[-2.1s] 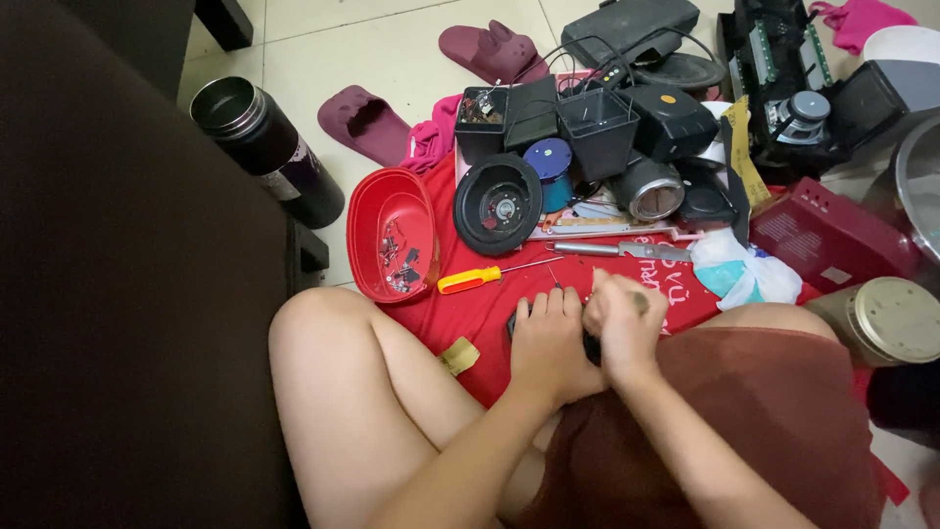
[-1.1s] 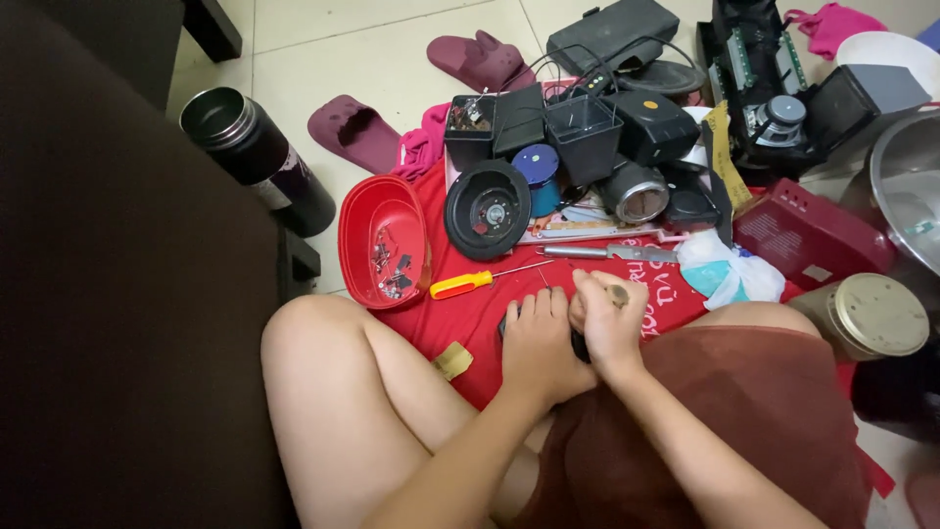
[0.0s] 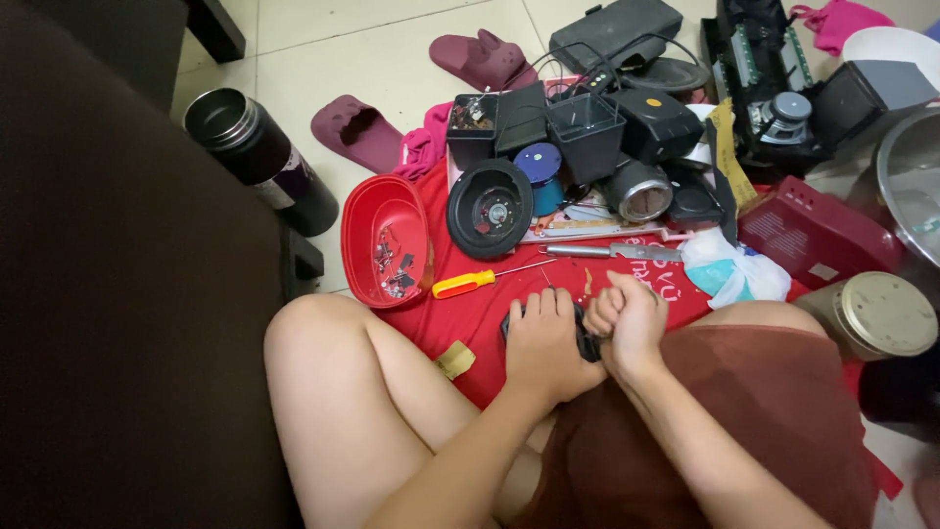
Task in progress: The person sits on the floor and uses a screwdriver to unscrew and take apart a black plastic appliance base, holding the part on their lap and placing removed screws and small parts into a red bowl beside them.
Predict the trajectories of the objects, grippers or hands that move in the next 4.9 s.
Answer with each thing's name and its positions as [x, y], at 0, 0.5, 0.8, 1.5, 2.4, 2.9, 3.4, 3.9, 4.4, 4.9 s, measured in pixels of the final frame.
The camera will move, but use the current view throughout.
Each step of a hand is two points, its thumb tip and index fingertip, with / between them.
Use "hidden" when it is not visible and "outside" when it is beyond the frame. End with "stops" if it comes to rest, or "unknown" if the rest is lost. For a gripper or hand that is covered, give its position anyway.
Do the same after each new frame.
screwdriver with beige wrapped handle: [623, 313] [622, 307] [625, 302] [628, 300] [626, 303] [622, 303] [674, 297] [786, 331] [798, 336] [757, 317]
black octagonal plastic base: [552, 332] [550, 336] [552, 333] [552, 331] [552, 333] [553, 331] [559, 332] [564, 332] [556, 335] [546, 367]
left hand: [594, 358]/[564, 295] [596, 357]/[567, 296] [593, 358]/[566, 297] [595, 356]/[567, 295] [600, 361]/[568, 295] [599, 364]/[567, 295] [611, 355]/[569, 291] [620, 357]/[574, 291] [580, 375]/[556, 287] [546, 434]/[593, 350]
right hand: [598, 271]/[616, 312] [583, 272]/[598, 320] [587, 269]/[606, 313] [593, 269]/[615, 314] [591, 266]/[606, 317] [585, 266]/[597, 320] [682, 244]/[692, 289] [864, 299]/[843, 307] [893, 303]/[836, 302] [836, 293]/[770, 313]

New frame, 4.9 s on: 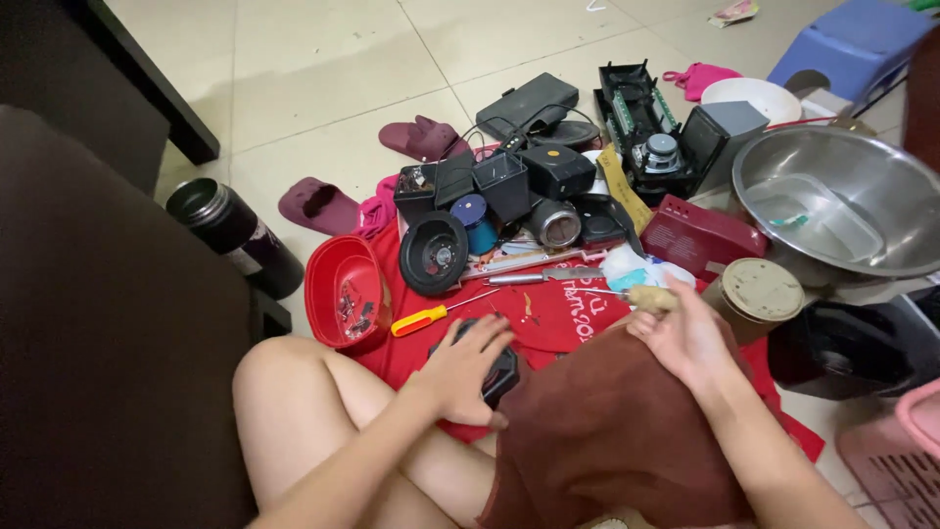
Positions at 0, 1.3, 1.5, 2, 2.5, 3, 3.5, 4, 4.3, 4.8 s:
screwdriver with beige wrapped handle: [633, 295] [535, 318] [535, 322] [529, 323] [523, 319] [524, 317] [536, 316] [532, 315] [519, 318] [518, 310]
left hand: [481, 423]/[514, 346] [494, 394]/[442, 334] [493, 393]/[441, 333] [495, 396]/[445, 334] [500, 397]/[448, 333] unknown
right hand: [680, 266]/[642, 291] [547, 289]/[548, 300] [548, 295]/[550, 305] [546, 302]/[540, 305] [545, 298]/[537, 300] [553, 289]/[548, 302] [560, 274]/[551, 297] [552, 278]/[552, 301] [540, 284]/[537, 297] [541, 286]/[550, 301]

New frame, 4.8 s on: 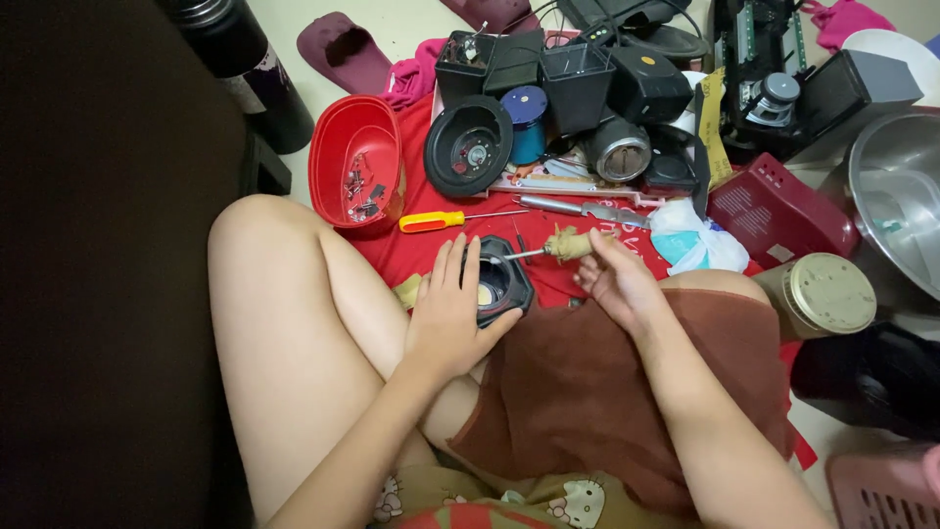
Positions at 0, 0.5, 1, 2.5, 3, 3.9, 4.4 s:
screwdriver with beige wrapped handle: [552, 248] [541, 254] [541, 254] [537, 263] [547, 249] stops
left hand: [522, 316]/[476, 242] [513, 296]/[477, 242] [513, 293]/[478, 243] unknown

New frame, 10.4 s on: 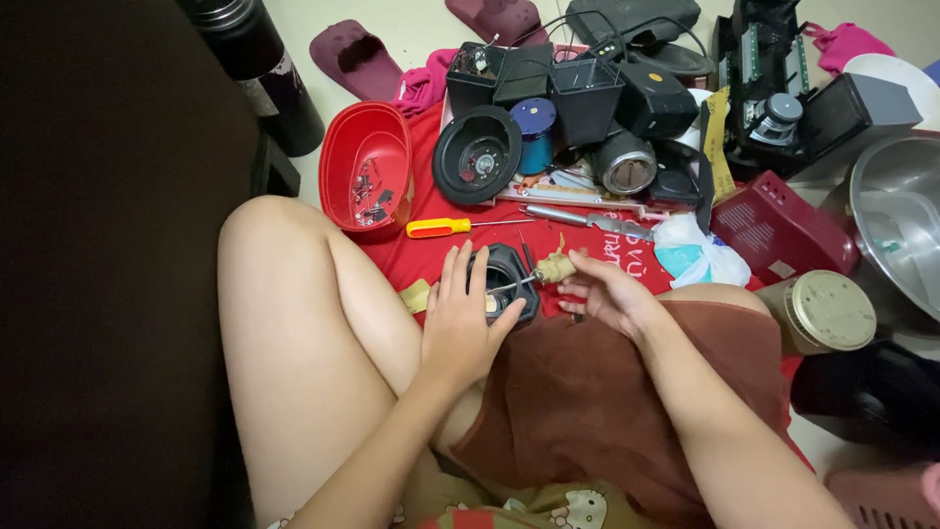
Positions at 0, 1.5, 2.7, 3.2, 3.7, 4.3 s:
right hand: [573, 252]/[568, 266] [581, 253]/[569, 261] [579, 248]/[568, 261] [588, 240]/[576, 256] [581, 247]/[572, 260] [580, 245]/[572, 259]

